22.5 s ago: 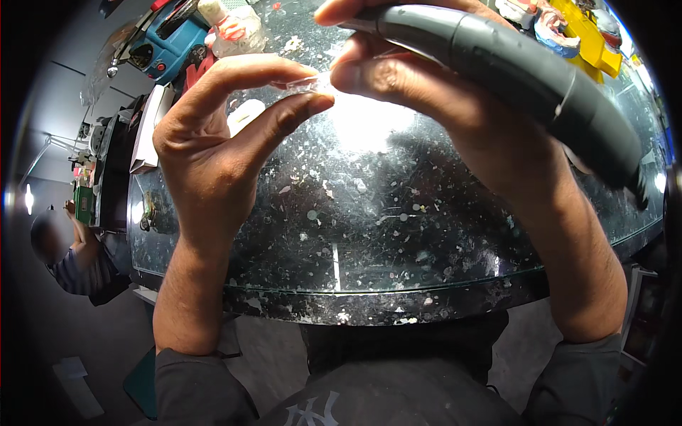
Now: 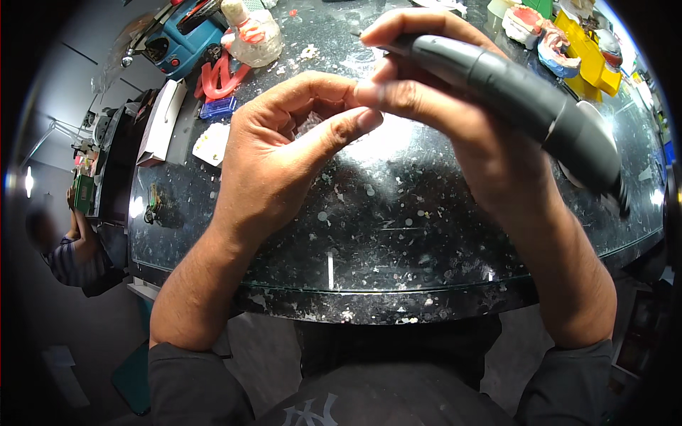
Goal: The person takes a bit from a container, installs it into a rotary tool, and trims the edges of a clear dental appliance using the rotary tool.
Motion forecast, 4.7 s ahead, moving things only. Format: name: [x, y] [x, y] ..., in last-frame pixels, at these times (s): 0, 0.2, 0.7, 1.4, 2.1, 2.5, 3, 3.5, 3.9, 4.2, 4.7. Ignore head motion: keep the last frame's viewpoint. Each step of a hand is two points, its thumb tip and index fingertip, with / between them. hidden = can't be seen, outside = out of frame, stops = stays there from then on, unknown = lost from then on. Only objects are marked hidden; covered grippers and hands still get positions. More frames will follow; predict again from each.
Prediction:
dark gray rotary tool: hidden [538, 63] [513, 93] [543, 73] [533, 85] [533, 86] [526, 89] [521, 92] [524, 88] [522, 88] [531, 84]
clear dental appliance: [320, 119] [323, 121] [343, 95] [344, 82] [351, 88] [350, 89] [352, 91] [348, 94] [352, 91] [352, 92] [348, 86]
left hand: [371, 121]/[371, 100] [362, 118]/[365, 99] [359, 122]/[353, 75] [344, 101]/[347, 78] [342, 103]/[341, 83] [344, 105]/[342, 83] [343, 107]/[344, 86] [340, 108]/[342, 87] [346, 105]/[346, 89] [342, 104]/[346, 86] [339, 98]/[345, 79]

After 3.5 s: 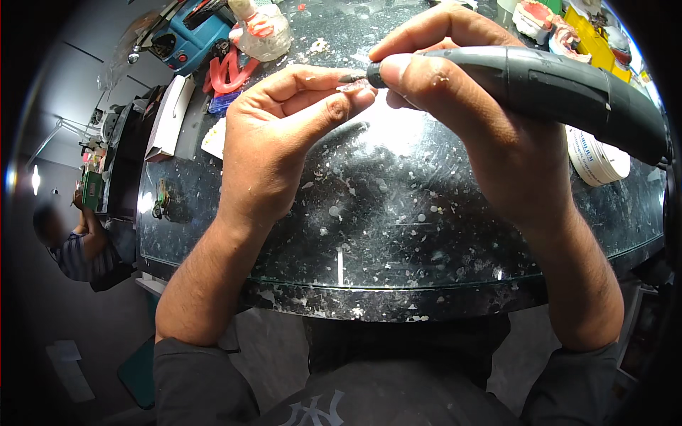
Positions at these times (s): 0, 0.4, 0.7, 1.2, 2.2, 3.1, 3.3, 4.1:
dark gray rotary tool: [533, 83] [536, 79] [534, 79] [543, 74] [528, 87] [533, 100] [494, 114] hidden
clear dental appliance: [357, 86] [361, 83] [361, 83] [357, 78] [357, 86] [357, 88] [355, 105] [344, 69]
left hand: [349, 100]/[351, 79] [355, 97]/[355, 81] [351, 96]/[355, 78] [348, 89]/[354, 71] [352, 103]/[357, 90] [358, 102]/[360, 94] [373, 114]/[374, 93] [339, 88]/[347, 71]
right hand: [427, 92]/[426, 27] [425, 83]/[420, 21] [427, 89]/[422, 25] [395, 75]/[390, 13] [419, 105]/[411, 38] [404, 99]/[391, 31] [355, 109]/[329, 44] unknown

